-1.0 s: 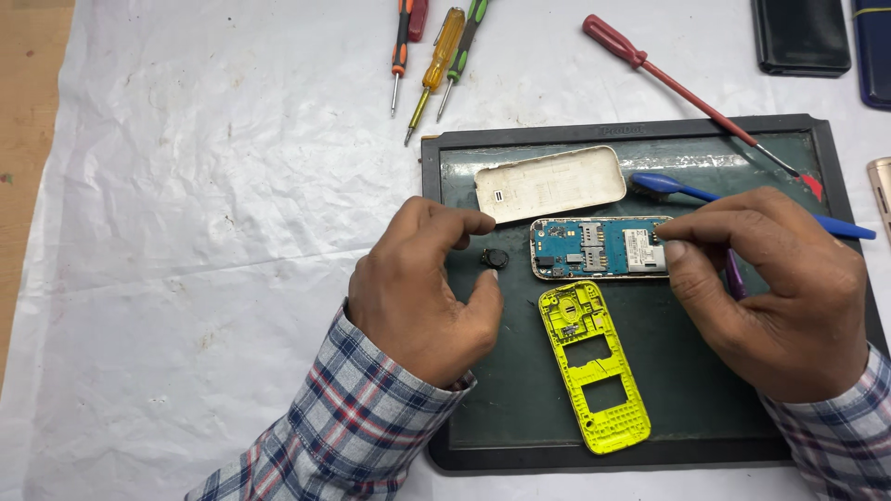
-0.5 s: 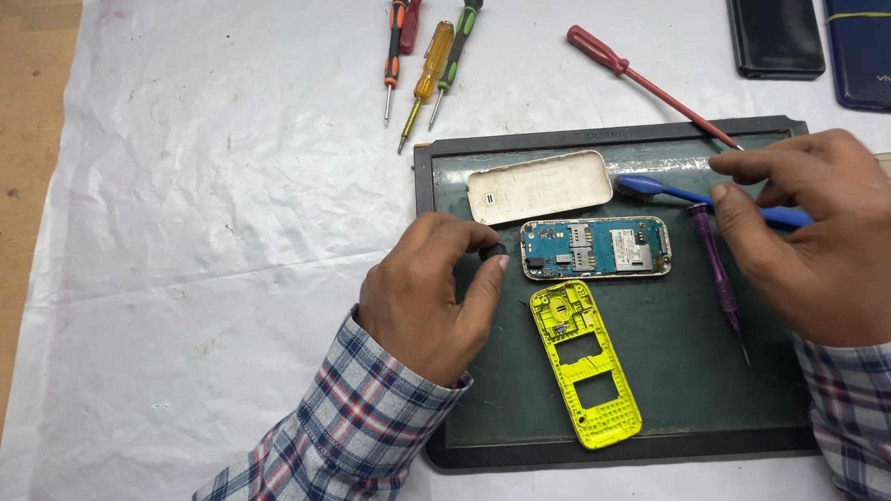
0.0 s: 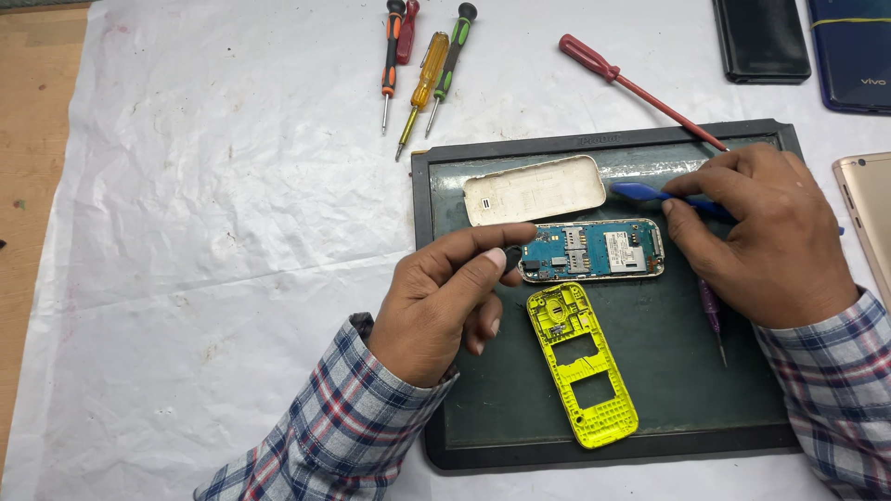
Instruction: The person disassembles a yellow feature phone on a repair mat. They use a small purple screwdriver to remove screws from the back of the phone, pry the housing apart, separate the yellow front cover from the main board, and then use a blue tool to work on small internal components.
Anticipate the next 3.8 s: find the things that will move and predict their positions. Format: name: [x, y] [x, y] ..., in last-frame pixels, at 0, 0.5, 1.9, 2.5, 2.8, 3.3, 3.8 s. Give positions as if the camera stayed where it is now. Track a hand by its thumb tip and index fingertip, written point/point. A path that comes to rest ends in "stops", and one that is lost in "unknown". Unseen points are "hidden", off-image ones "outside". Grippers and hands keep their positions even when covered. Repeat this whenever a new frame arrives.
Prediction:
small black speaker component: [511, 257] [537, 270] [543, 280] [555, 294] [535, 271] [550, 290] [542, 278]
blue cleaning brush: [663, 196] [601, 258] [594, 272] [590, 279] [590, 279] [594, 275] [590, 286]
left hand: [497, 254]/[527, 236] [520, 275]/[537, 251] [525, 286]/[543, 262] [539, 297]/[560, 282] [519, 277]/[535, 252] [531, 292]/[551, 273] [530, 288]/[550, 267]
right hand: [673, 209]/[682, 188] [622, 273]/[619, 243] [610, 287]/[609, 260] [601, 293]/[601, 265] [605, 294]/[605, 266] [607, 291]/[606, 264] [606, 302]/[606, 272]

